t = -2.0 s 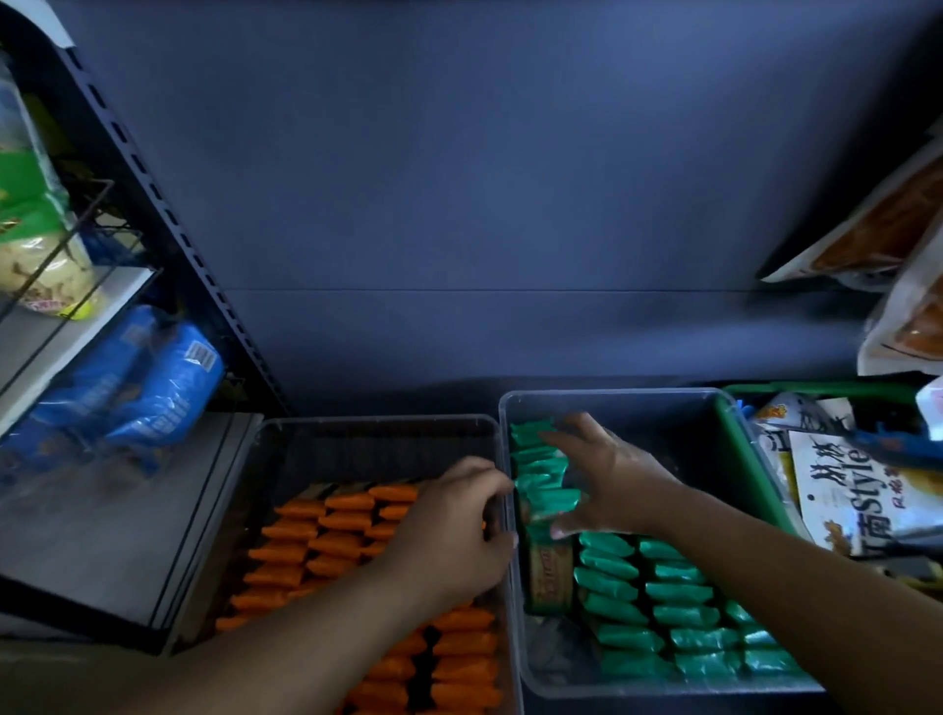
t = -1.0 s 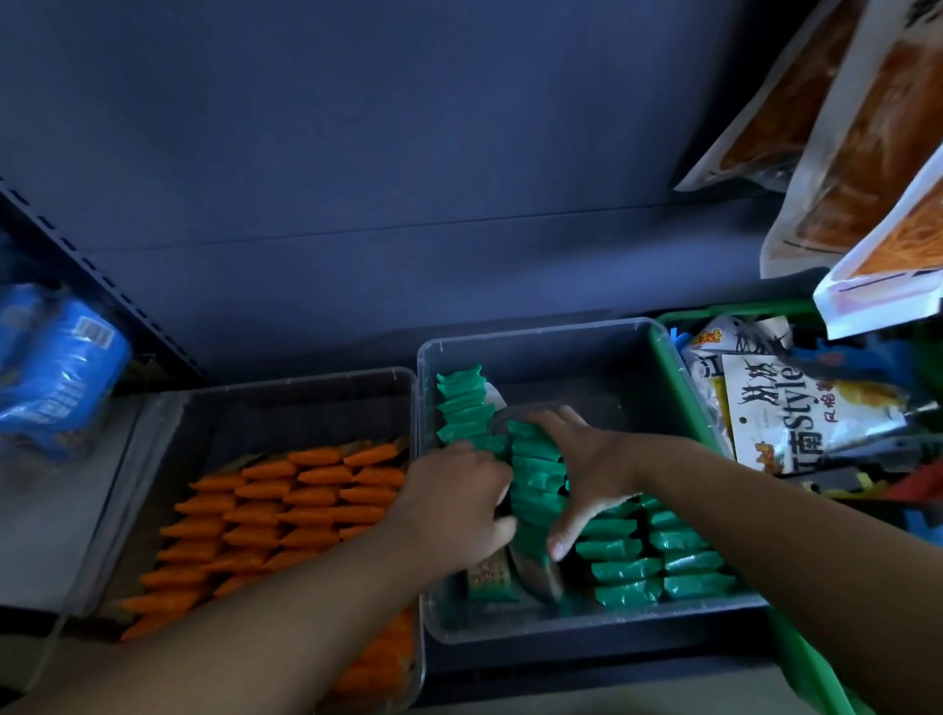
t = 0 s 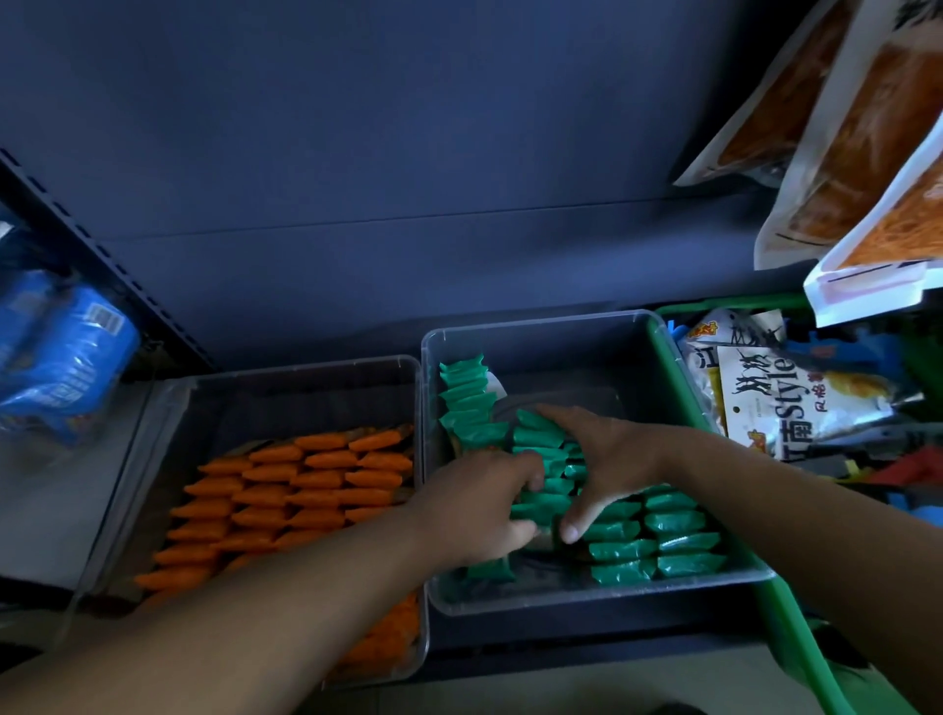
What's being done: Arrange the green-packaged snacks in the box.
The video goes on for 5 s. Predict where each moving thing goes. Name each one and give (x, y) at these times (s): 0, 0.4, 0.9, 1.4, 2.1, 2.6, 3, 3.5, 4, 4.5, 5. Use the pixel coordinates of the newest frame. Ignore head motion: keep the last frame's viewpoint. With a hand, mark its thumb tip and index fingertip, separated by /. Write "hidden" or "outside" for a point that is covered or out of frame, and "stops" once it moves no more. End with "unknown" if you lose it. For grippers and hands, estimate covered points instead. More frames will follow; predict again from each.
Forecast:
row of green snack packets: (545, 469) (529, 466) (503, 412) (513, 409) (524, 409) (528, 413) (538, 422) (545, 417) (545, 438) (543, 419) (538, 419)
left hand: (540, 523)/(537, 491) (492, 489)/(496, 468) (453, 470)/(458, 437) (503, 477)/(491, 448) (529, 461)/(498, 448) (535, 458)/(507, 411) (513, 460)/(524, 408) (529, 446)/(525, 391) (549, 466)/(554, 408) (554, 453)/(542, 396) (540, 444)/(520, 399)
right hand: (567, 535)/(534, 402) (538, 541)/(508, 393) (530, 493)/(500, 355) (506, 452)/(504, 358) (544, 366)/(520, 352) (523, 377)/(515, 362) (545, 373)/(532, 363) (554, 387)/(536, 359) (585, 477)/(542, 399) (552, 392)/(531, 355) (572, 413)/(563, 381)

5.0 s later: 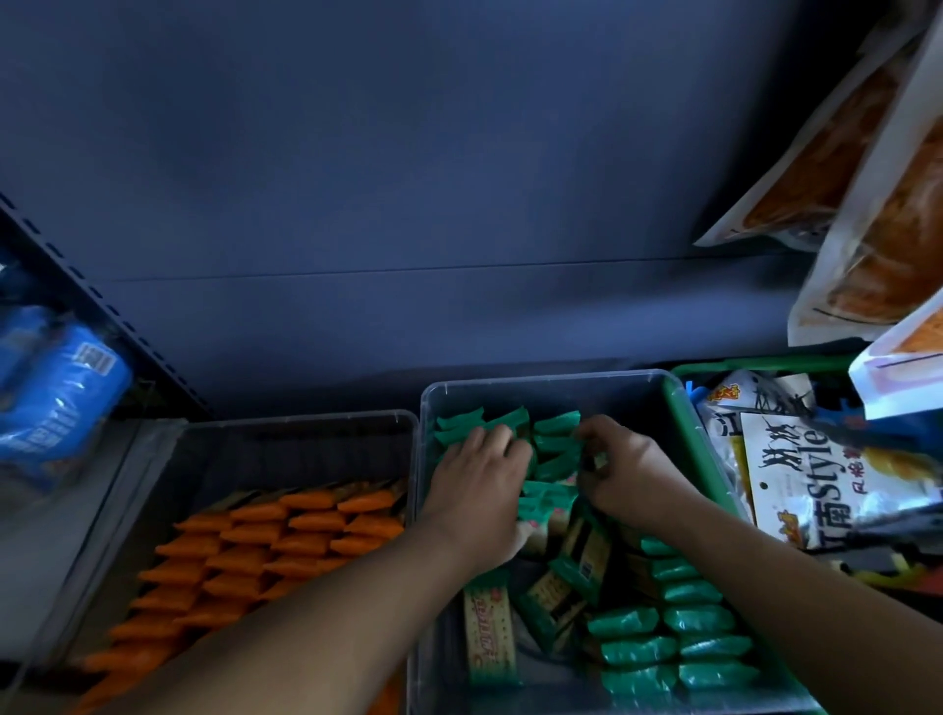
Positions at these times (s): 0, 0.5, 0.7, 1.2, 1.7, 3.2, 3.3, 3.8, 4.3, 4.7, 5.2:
row of green snack packets: (544, 494) (540, 487) (533, 485) (524, 484) (491, 507) (511, 472) (515, 468) (519, 474) (507, 459) stops
green snack packet with tan label: (489, 631) (489, 631) (489, 631) (489, 631) (489, 631) (488, 549) (492, 551) (488, 561) (478, 561) (472, 569) (469, 559)
left hand: (546, 518)/(525, 465) (521, 517)/(518, 497) (520, 533)/(504, 510) (518, 542)/(501, 525) (417, 617)/(426, 565) (465, 518)/(454, 484) (466, 511)/(459, 468) (455, 469)/(479, 457) (414, 498)/(423, 474) (404, 502)/(417, 474) (423, 509)/(431, 477)
right hand: (581, 481)/(573, 444) (579, 522)/(554, 485) (545, 532)/(553, 489) (547, 569)/(526, 512) (507, 577)/(503, 534) (499, 542)/(496, 506) (505, 545)/(496, 509) (503, 547)/(498, 510) (480, 559)/(469, 512) (480, 582)/(463, 534) (475, 568)/(470, 526)

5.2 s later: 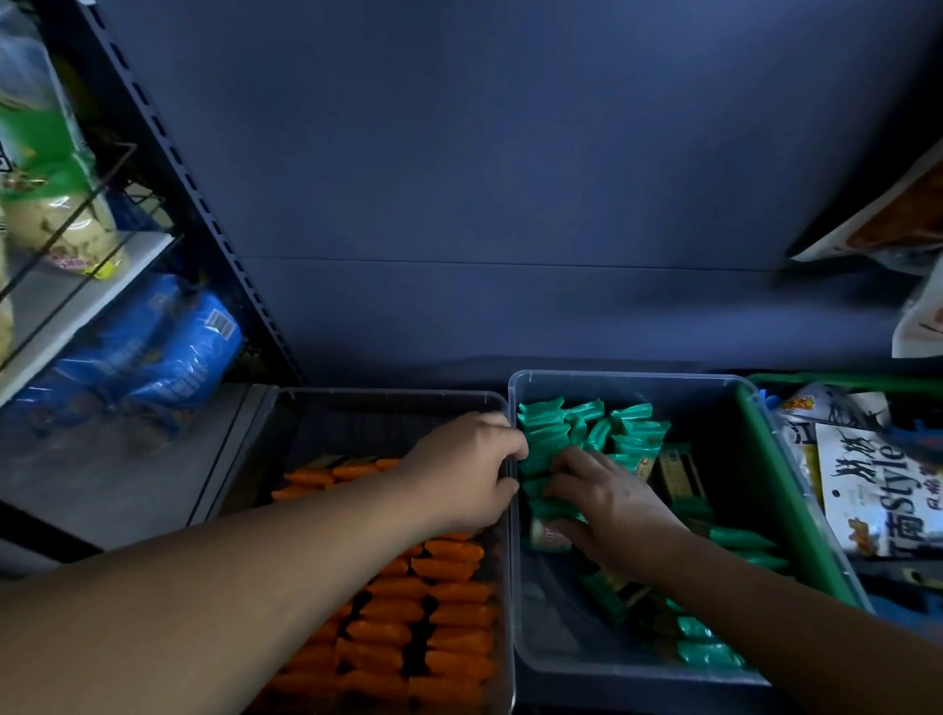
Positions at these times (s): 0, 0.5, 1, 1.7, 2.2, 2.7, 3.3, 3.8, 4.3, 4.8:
row of green snack packets: (594, 445) (614, 467) (615, 460) (620, 461) (625, 452) (620, 459) (629, 491) (625, 485) (625, 491) (628, 482)
green snack packet with tan label: hidden hidden hidden hidden hidden hidden hidden (582, 548) (605, 596) (605, 596)
left hand: (518, 479)/(524, 452) (572, 517)/(561, 490) (575, 511)/(568, 464) (552, 503)/(560, 461) (617, 455)/(587, 424) (587, 457)/(602, 414) (600, 439)/(636, 420) (633, 530)/(634, 420) (615, 529)/(627, 427) (622, 515)/(633, 409)
right hand: (554, 540)/(549, 502) (611, 523)/(650, 413) (601, 520)/(621, 435) (609, 514)/(635, 440) (605, 501)/(621, 408) (596, 518)/(625, 430) (597, 547)/(630, 448) (607, 562)/(632, 422) (630, 538)/(617, 437) (640, 470)/(644, 431)

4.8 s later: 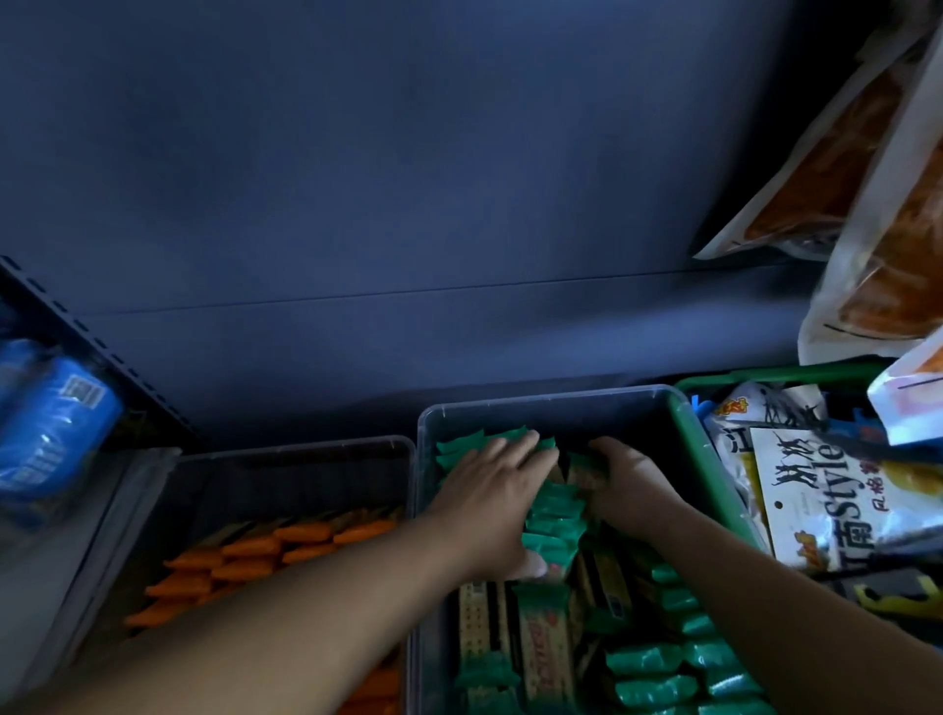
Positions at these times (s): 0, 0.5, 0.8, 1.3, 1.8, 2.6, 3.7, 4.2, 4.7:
row of green snack packets: (556, 522) (554, 541) (548, 548) (553, 516) (541, 528) (534, 513) (507, 508) (540, 492) (540, 492)
left hand: (551, 562)/(556, 437) (544, 586)/(552, 469) (538, 588)/(552, 479) (542, 548)/(529, 489) (541, 565)/(518, 529) (432, 573)/(449, 553) (430, 577)/(435, 549) (488, 574)/(488, 563) (487, 551)/(493, 543)
right hand: (577, 499)/(582, 453) (566, 489)/(550, 466) (559, 489)/(532, 458) (547, 456)/(548, 450) (574, 552)/(541, 507) (534, 568)/(543, 504) (480, 553)/(481, 508) (546, 629)/(527, 592) (540, 584)/(542, 573)

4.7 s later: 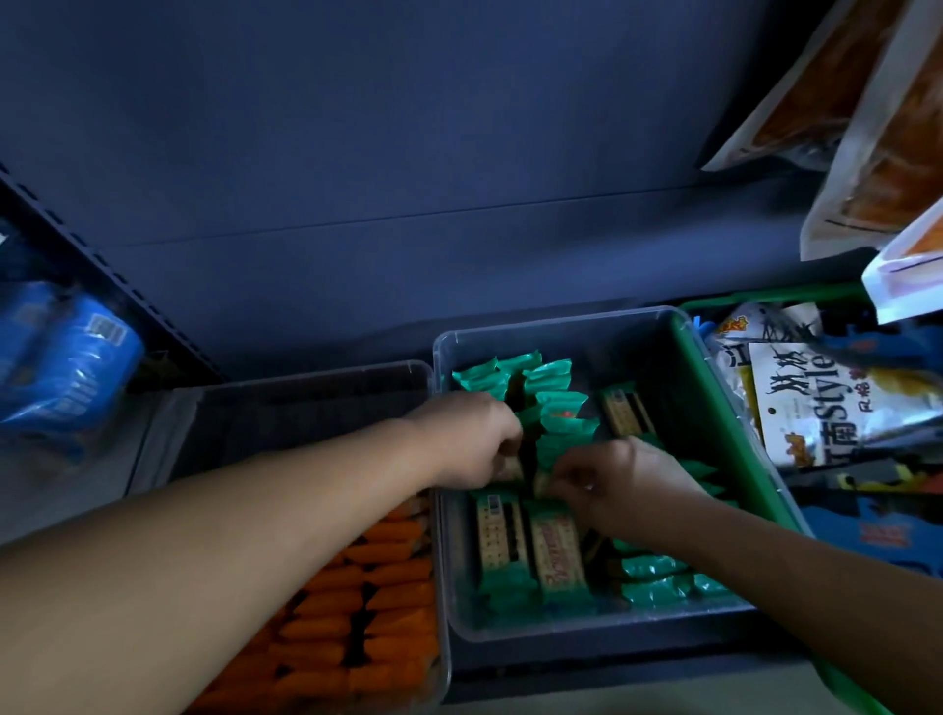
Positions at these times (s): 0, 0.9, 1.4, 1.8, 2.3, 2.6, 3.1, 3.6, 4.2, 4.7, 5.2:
row of green snack packets: (560, 413) (560, 413) (560, 413) (560, 413) (560, 413) (560, 413) (560, 413) (560, 413) (561, 423) (546, 423) (542, 421)
pair of green snack packets: (501, 543) (509, 556) (511, 560) (501, 521) (510, 476) (503, 463) (512, 497) (499, 474) (505, 477) (503, 475) (490, 497)
left hand: (504, 459)/(509, 452) (406, 498)/(436, 483) (406, 489)/(439, 483) (439, 487)/(457, 481) (505, 472)/(491, 439) (502, 481)/(490, 439) (468, 482)/(491, 470) (501, 481)/(495, 446) (499, 465)/(503, 415) (512, 489)/(499, 436) (520, 416)/(521, 412)
right hand: (553, 484)/(554, 477) (483, 540)/(471, 495) (501, 541)/(468, 487) (508, 514)/(467, 465) (512, 477)/(490, 419) (515, 457)/(542, 458) (511, 499)/(522, 467) (539, 487)/(541, 442) (537, 493)/(581, 394) (528, 510)/(540, 408) (545, 494)/(530, 438)

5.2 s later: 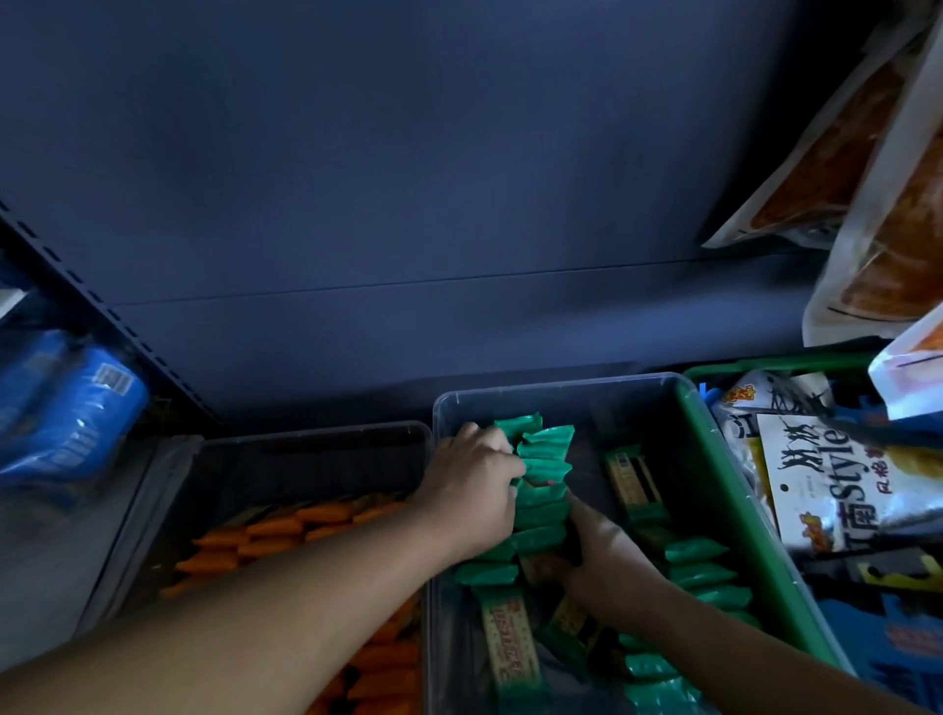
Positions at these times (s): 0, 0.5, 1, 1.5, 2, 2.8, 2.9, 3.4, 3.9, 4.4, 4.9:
green snack packet with tan label: (510, 641) (510, 641) (510, 641) (510, 641) (496, 641) (470, 629) (468, 626) (497, 636) (493, 664) (495, 694) (466, 597)
left hand: (519, 484)/(521, 478) (548, 481)/(563, 470) (533, 580)/(541, 559) (560, 599)/(529, 589) (498, 601)/(527, 573) (479, 575)/(482, 559) (477, 577)/(484, 533) (461, 539)/(503, 535) (483, 581)/(502, 568) (490, 614)/(510, 612) (441, 521)/(465, 515)
right hand: (544, 570)/(529, 505) (543, 576)/(544, 468) (569, 571)/(616, 564) (572, 533)/(608, 574) (552, 549)/(579, 578) (540, 555)/(582, 561) (541, 553)/(588, 532) (541, 554)/(561, 504) (549, 575)/(570, 507) (521, 652)/(522, 616) (479, 584)/(472, 556)

